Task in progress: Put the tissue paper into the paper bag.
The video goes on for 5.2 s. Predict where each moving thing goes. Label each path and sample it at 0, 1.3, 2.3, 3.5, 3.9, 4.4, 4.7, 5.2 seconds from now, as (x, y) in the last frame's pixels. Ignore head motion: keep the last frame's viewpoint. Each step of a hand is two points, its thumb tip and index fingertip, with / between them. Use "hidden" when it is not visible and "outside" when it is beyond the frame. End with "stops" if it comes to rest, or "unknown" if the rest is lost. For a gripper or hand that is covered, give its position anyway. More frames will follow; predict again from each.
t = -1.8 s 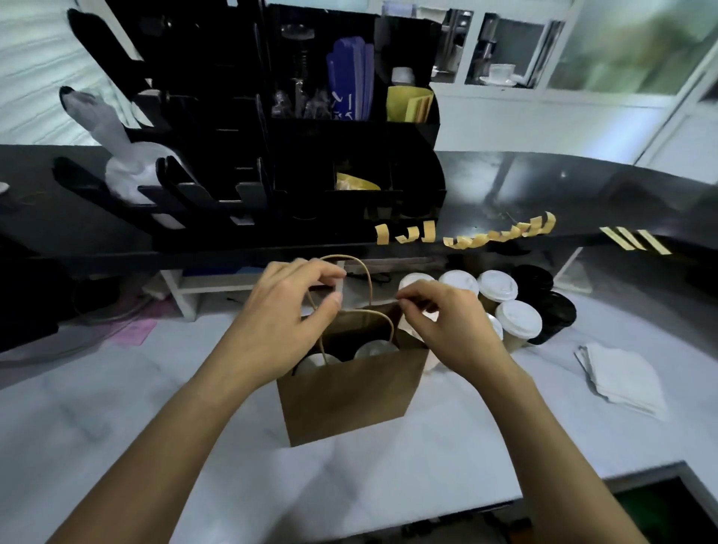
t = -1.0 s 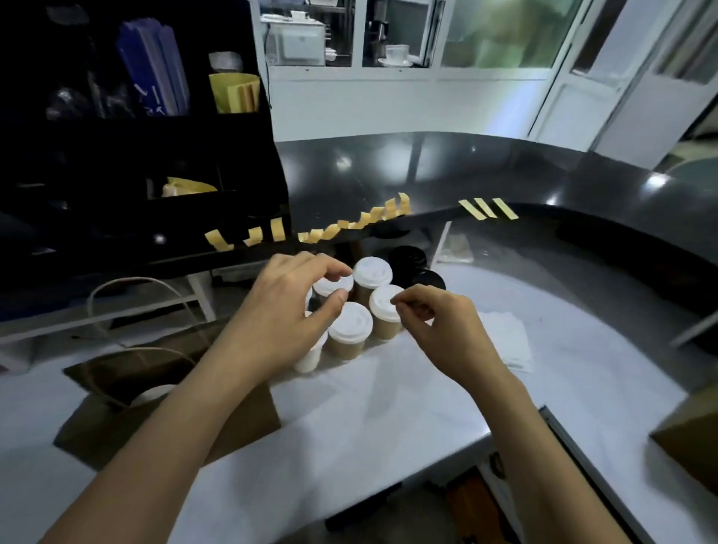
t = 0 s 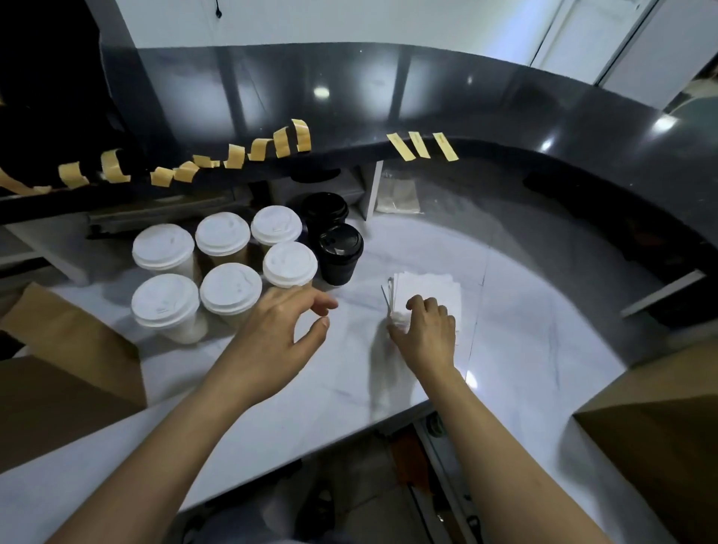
brown paper bag with handles: (58, 387) (58, 387) (58, 387) (58, 387) outside outside outside outside
white tissue paper: (429, 294) (416, 303) (305, 315) (72, 264) outside outside outside outside
left hand: (323, 319)/(337, 306) (325, 303)/(336, 284) (262, 296)/(264, 282) outside outside outside outside outside
right hand: (395, 328)/(410, 318) (439, 286)/(434, 298) (306, 253)/(303, 279) (98, 226)/(99, 225) outside outside outside outside

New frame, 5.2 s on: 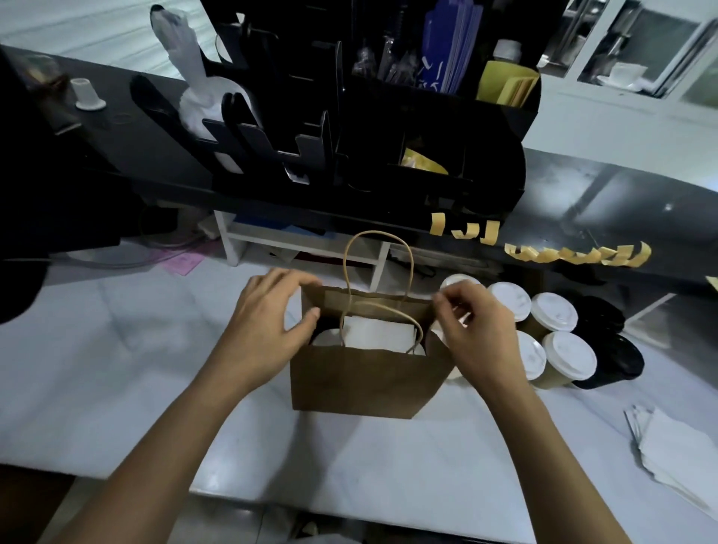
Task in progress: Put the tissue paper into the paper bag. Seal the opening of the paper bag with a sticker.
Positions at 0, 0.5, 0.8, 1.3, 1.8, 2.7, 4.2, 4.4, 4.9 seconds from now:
brown paper bag with handles: (365, 365) (364, 359) (361, 357) (365, 356) (365, 345) (361, 345) (347, 365) stops
tan sticker strip: (438, 223) (438, 223) (438, 223) (438, 223) (438, 223) (440, 227) (320, 314) (320, 316) (319, 326)
left hand: (316, 308)/(319, 282) (327, 335)/(322, 319) (315, 331)/(317, 317) (320, 325)/(327, 311) (316, 317)/(322, 307) (315, 318)/(322, 308) (310, 325)/(301, 310) (311, 325)/(305, 316) (311, 323)/(326, 308)
right hand: (438, 296)/(437, 304) (431, 314)/(416, 333) (417, 344)/(419, 337) (420, 330)/(429, 323) (428, 279)/(424, 285) (433, 237)/(427, 243) (321, 312)/(321, 325) stops

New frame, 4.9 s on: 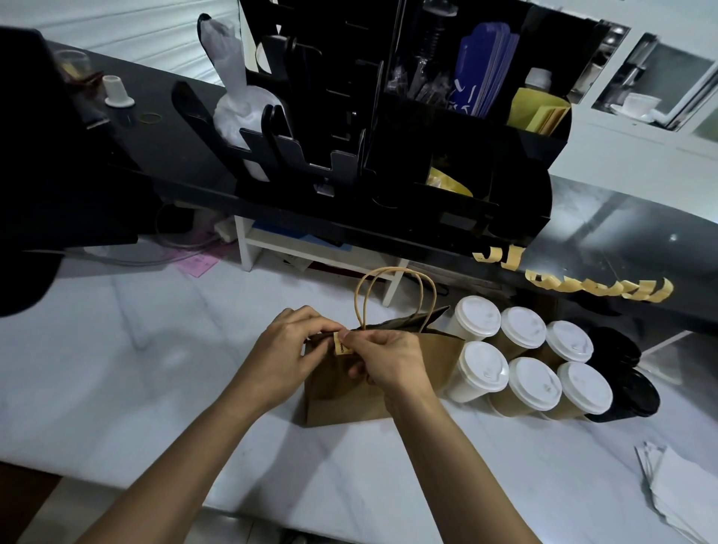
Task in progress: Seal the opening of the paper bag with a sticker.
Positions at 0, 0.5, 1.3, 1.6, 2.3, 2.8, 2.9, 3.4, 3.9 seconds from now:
brown paper bag with handles: (365, 387) (364, 389) (362, 391) (361, 393) (361, 370) (360, 372) (360, 372) (356, 375) (373, 379)
tan sticker strip: (340, 343) (340, 351) hidden hidden (325, 340) (319, 341) (318, 340) (312, 339) hidden
left hand: (331, 339)/(347, 326) (332, 339)/(343, 330) (345, 342)/(343, 344) (343, 337)/(342, 346) (324, 327)/(327, 326) (322, 350)/(323, 325) (320, 350)/(324, 324) (310, 346)/(325, 316) (355, 332)/(337, 316)
right hand: (340, 330)/(341, 343) (337, 338)/(341, 346) (346, 349)/(349, 370) (344, 353)/(352, 366) (409, 337)/(407, 351) (423, 327)/(438, 327) (418, 326)/(429, 328) (414, 353)/(424, 328) (423, 354)/(439, 317)

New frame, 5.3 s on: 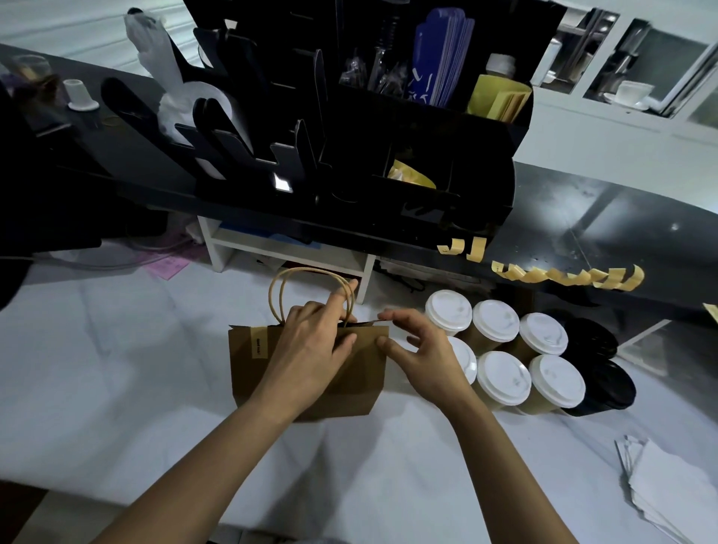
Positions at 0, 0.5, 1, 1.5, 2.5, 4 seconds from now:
tan sticker strip: (453, 247) (453, 247) (453, 247) (447, 255) (406, 283) (390, 333)
left hand: (357, 330)/(350, 279) (357, 328)/(354, 280) (356, 327)/(354, 282) (356, 329)/(356, 288) (355, 328)/(360, 312) (367, 336)/(367, 322)
right hand: (380, 338)/(378, 317) (413, 297)/(402, 303) (457, 245)/(428, 263) (447, 268)/(433, 264) (407, 298)/(405, 295) (393, 338)/(387, 340)

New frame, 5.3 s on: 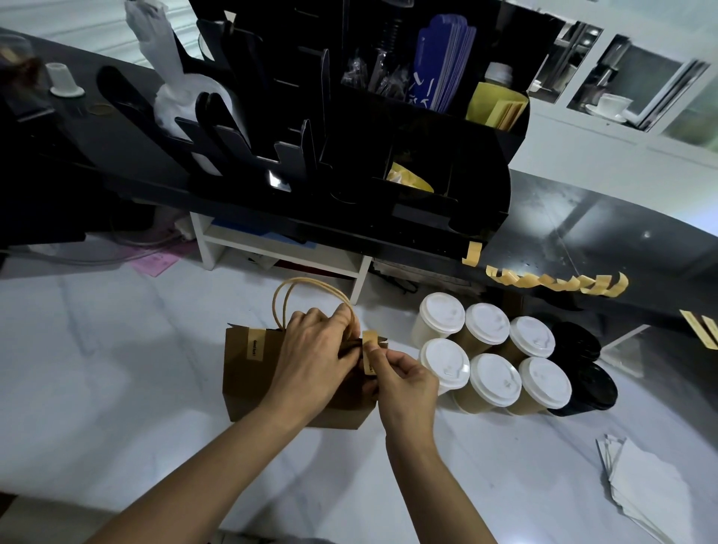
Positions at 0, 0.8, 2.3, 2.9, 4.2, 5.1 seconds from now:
brown paper bag with handles: (301, 376) (301, 376) (304, 379) (305, 377) (304, 380) (304, 355)
tan sticker strip: (256, 344) (258, 344) (258, 346) (256, 343) (257, 347) (263, 289)
tan sticker strip: (370, 349) (370, 340) (374, 353) (372, 354) (371, 353) (366, 304)
left hand: (363, 342)/(355, 327) (357, 339)/(369, 321) (374, 342)/(371, 329) (373, 336)/(372, 329) (233, 364)/(212, 326) (242, 376)/(231, 333)
right hand: (372, 342)/(366, 357) (374, 339)/(369, 353) (368, 356)/(379, 360) (367, 362)/(372, 363) (351, 372)/(375, 358) (354, 368)/(378, 348)

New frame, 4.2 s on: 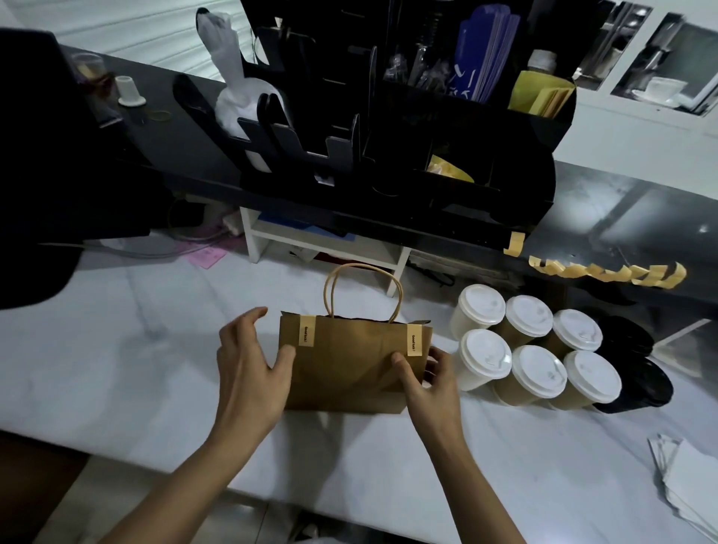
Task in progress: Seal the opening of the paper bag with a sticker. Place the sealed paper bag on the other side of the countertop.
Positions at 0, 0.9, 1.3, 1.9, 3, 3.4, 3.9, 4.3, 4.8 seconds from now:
brown paper bag with handles: (350, 363) (352, 339) (375, 332) (489, 394) hidden hidden hidden hidden hidden
tan sticker strip: (306, 331) (314, 276) (339, 261) (466, 298) hidden hidden hidden hidden hidden
tan sticker strip: (414, 340) (412, 290) (446, 283) (601, 366) hidden hidden hidden hidden hidden
left hand: (287, 345)/(268, 309) (296, 356)/(285, 316) (318, 353)/(305, 302) (424, 397)/(423, 335) outside unknown
right hand: (395, 357)/(418, 345) (400, 351)/(422, 334) (424, 353)/(455, 328) (553, 438)/(595, 418) unknown

